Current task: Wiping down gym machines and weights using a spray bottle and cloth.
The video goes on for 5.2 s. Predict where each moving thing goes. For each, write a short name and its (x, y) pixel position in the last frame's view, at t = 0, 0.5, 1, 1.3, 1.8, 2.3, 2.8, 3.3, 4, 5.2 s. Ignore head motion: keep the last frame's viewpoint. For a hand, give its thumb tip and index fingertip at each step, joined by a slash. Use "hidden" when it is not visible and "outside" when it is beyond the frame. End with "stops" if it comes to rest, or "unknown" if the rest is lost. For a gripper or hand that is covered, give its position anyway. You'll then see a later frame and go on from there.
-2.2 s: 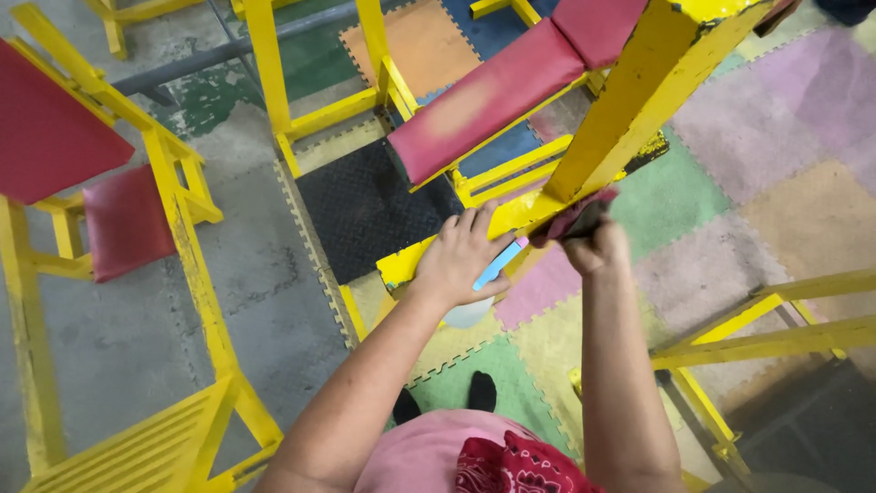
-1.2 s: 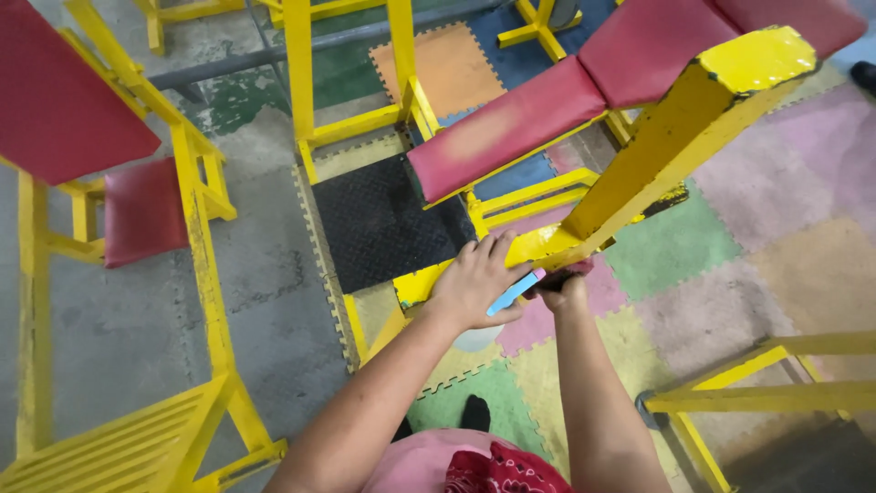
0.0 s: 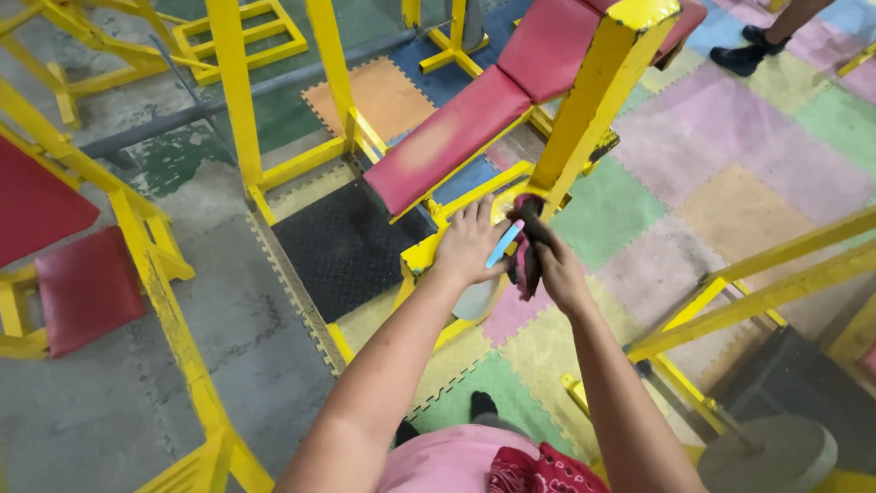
white spray bottle with blue and pink head: (490, 268) (486, 275) (500, 263) (504, 266) (501, 267) (510, 259) (554, 224) (554, 217) (559, 224) (592, 207)
pink and dark cleaning cloth: (527, 246) (491, 197) (484, 193) (493, 188) (543, 205) (638, 138) (618, 145) (601, 151) (595, 159) (619, 91)
left hand: (509, 264)/(505, 219) (506, 269)/(480, 232) (517, 259)/(499, 239) (523, 263)/(507, 241) (521, 268)/(516, 244) (529, 262)/(521, 236) (573, 221)/(561, 200) (578, 217)/(565, 195) (576, 221)/(564, 200) (599, 192)/(579, 179)
right hand: (541, 247)/(534, 223) (503, 198)/(494, 173) (480, 177)/(486, 185) (499, 182)/(495, 176) (555, 222)/(548, 200) (650, 148)/(650, 128) (572, 138)/(568, 121) (562, 133)/(553, 115) (568, 130)/(563, 112) (587, 60)/(577, 77)

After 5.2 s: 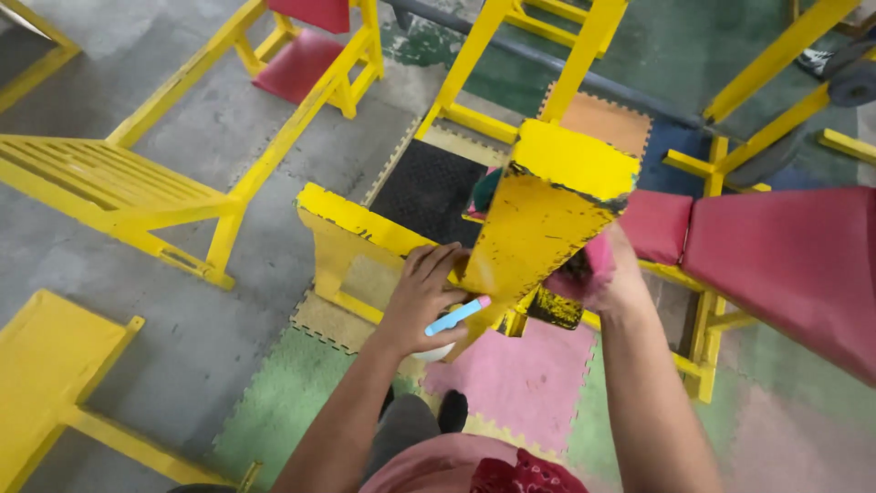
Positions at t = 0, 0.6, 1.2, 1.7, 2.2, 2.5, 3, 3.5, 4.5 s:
white spray bottle with blue and pink head: (441, 327) (445, 326) (440, 334) (462, 337) (543, 392) (556, 417) (564, 441) (548, 473) (499, 471)
pink and dark cleaning cloth: (575, 267) (596, 174) (536, 332) (551, 293) (561, 294) (559, 301) (596, 304) (539, 427) (439, 328)
left hand: (463, 326)/(467, 297) (464, 326)/(470, 300) (465, 334)/(471, 301) (482, 338)/(482, 305) (550, 379)/(535, 349) (561, 401)/(548, 376) (575, 429)/(553, 400) (548, 466)/(524, 442) (504, 459)/(476, 442)
right hand: (572, 202)/(551, 209) (622, 214)/(651, 143) (562, 362)/(534, 331) (549, 315)/(553, 288) (557, 325)/(555, 289) (563, 318)/(567, 301) (616, 314)/(595, 306) (549, 432)/(527, 419) (458, 346)/(437, 333)

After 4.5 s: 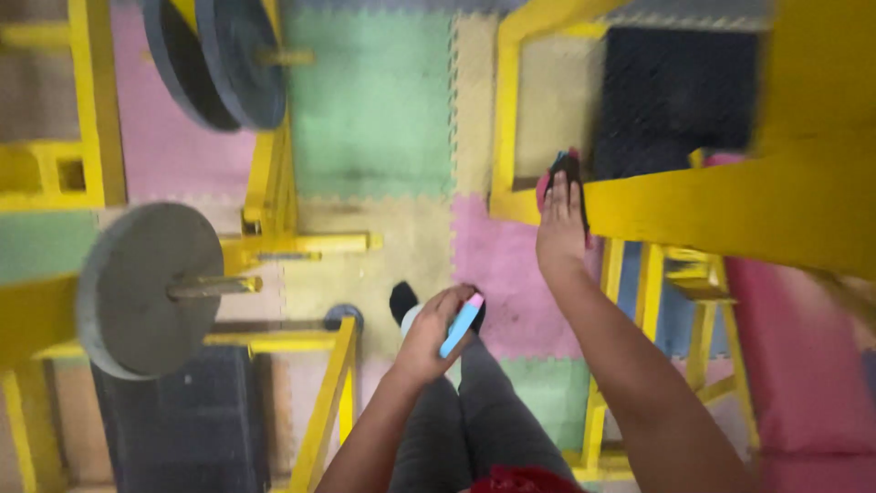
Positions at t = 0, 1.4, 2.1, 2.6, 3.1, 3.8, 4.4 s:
white spray bottle with blue and pink head: (452, 333) (519, 349) (553, 420) (605, 400) (668, 365) (632, 294) (586, 287)
pink and dark cleaning cloth: (563, 185) (575, 243) (598, 387) (652, 363) (664, 381) (648, 293) (559, 220)
left hand: (467, 333)/(470, 292) (535, 351)/(541, 313) (566, 426)/(569, 392) (614, 407)/(634, 370) (669, 376)/(689, 355) (637, 301)/(648, 277) (591, 288)/(598, 267)
right hand: (549, 220)/(553, 186) (617, 238)/(607, 223) (631, 413)/(608, 391) (673, 381)/(648, 364) (675, 380)/(662, 373) (627, 282)/(648, 286) (557, 243)/(551, 224)

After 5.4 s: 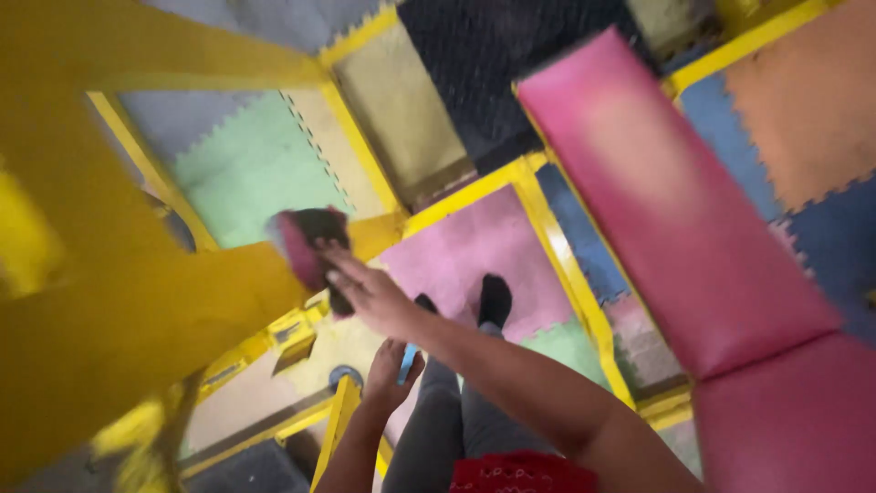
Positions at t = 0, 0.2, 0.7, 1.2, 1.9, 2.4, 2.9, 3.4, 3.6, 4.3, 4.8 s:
white spray bottle with blue and pink head: (407, 364) (389, 390) outside outside outside outside outside outside outside outside outside
pink and dark cleaning cloth: (312, 251) (81, 330) (319, 283) outside hidden hidden (193, 184) (241, 296) (228, 248) outside (202, 304)
left hand: (418, 358)/(412, 336) (417, 376)/(411, 348) outside/(306, 470) outside outside outside outside outside outside outside outside
right hand: (331, 277)/(319, 243) (195, 389)/(150, 338) (331, 289)/(315, 285) outside unknown

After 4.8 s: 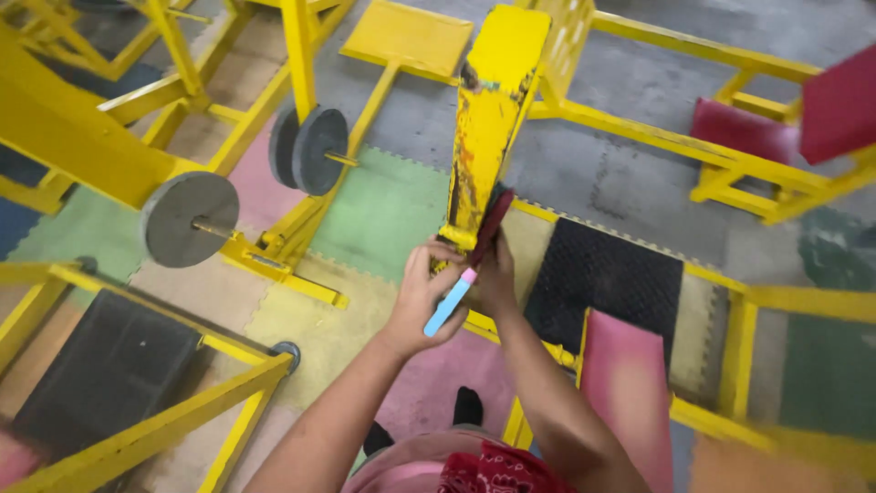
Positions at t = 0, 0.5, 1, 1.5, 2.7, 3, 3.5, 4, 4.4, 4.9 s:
white spray bottle with blue and pink head: (445, 310) (426, 320) (411, 317) (418, 315) (433, 316) (429, 316) (417, 347) (301, 374) (240, 418) (190, 411)
pink and dark cleaning cloth: (491, 226) (485, 296) (474, 87) (478, 237) (494, 207) (498, 199) (441, 292) (370, 340) (249, 372) (211, 352)
left hand: (462, 306)/(466, 271) (443, 321)/(456, 285) (426, 315)/(441, 274) (434, 312)/(445, 272) (442, 310)/(457, 272) (445, 311)/(456, 271) (435, 341)/(425, 299) (311, 378)/(302, 340) (248, 415)/(243, 396) (198, 402)/(185, 385)
right hand: (476, 239)/(478, 216) (497, 291)/(490, 275) (494, 166)/(481, 97) (497, 253)/(489, 233) (496, 161)/(487, 142) (481, 217)/(497, 180) (445, 305)/(445, 282) (383, 344)/(377, 330) (264, 363)/(253, 356) (222, 335)/(213, 339)

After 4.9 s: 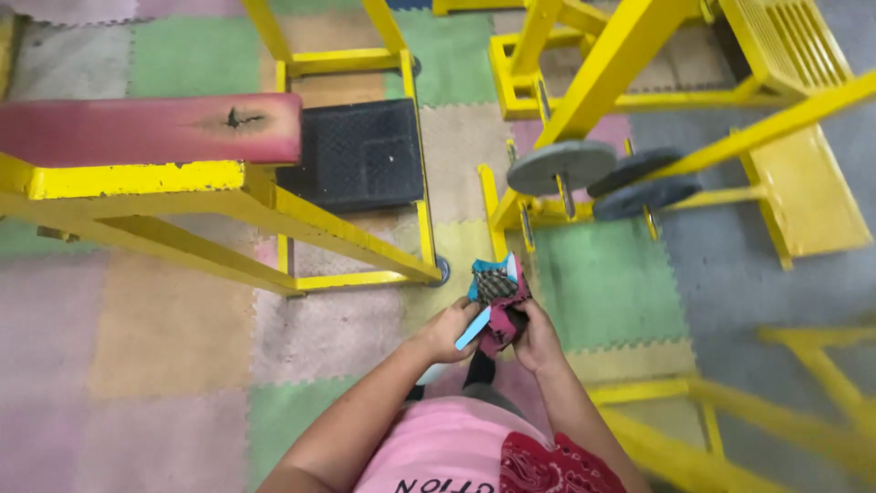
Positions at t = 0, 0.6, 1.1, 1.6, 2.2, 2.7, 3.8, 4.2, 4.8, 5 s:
white spray bottle with blue and pink head: (467, 334) (505, 293) (486, 286) (433, 279) (479, 227) (564, 157) (539, 141) (532, 142) (515, 143) (512, 143)
pink and dark cleaning cloth: (500, 299) (524, 265) (508, 258) (462, 257) (551, 208) outside (682, 51) (678, 33) (605, 54) outside
left hand: (478, 337)/(482, 314) (518, 291)/(513, 271) (498, 285)/(495, 262) (445, 282)/(448, 261) (494, 234)/(507, 207) (576, 160)/(584, 135) (551, 144)/(558, 121) (542, 149)/(552, 125) (525, 149)/(534, 128) (523, 146)/(532, 127)
right hand: (521, 300)/(511, 292) (536, 264)/(526, 253) (528, 253)/(516, 247) (477, 258)/(467, 248) (567, 221)/(562, 203) outside (687, 70)/(696, 61) (660, 47)/(675, 48) (596, 68)/(604, 55) outside

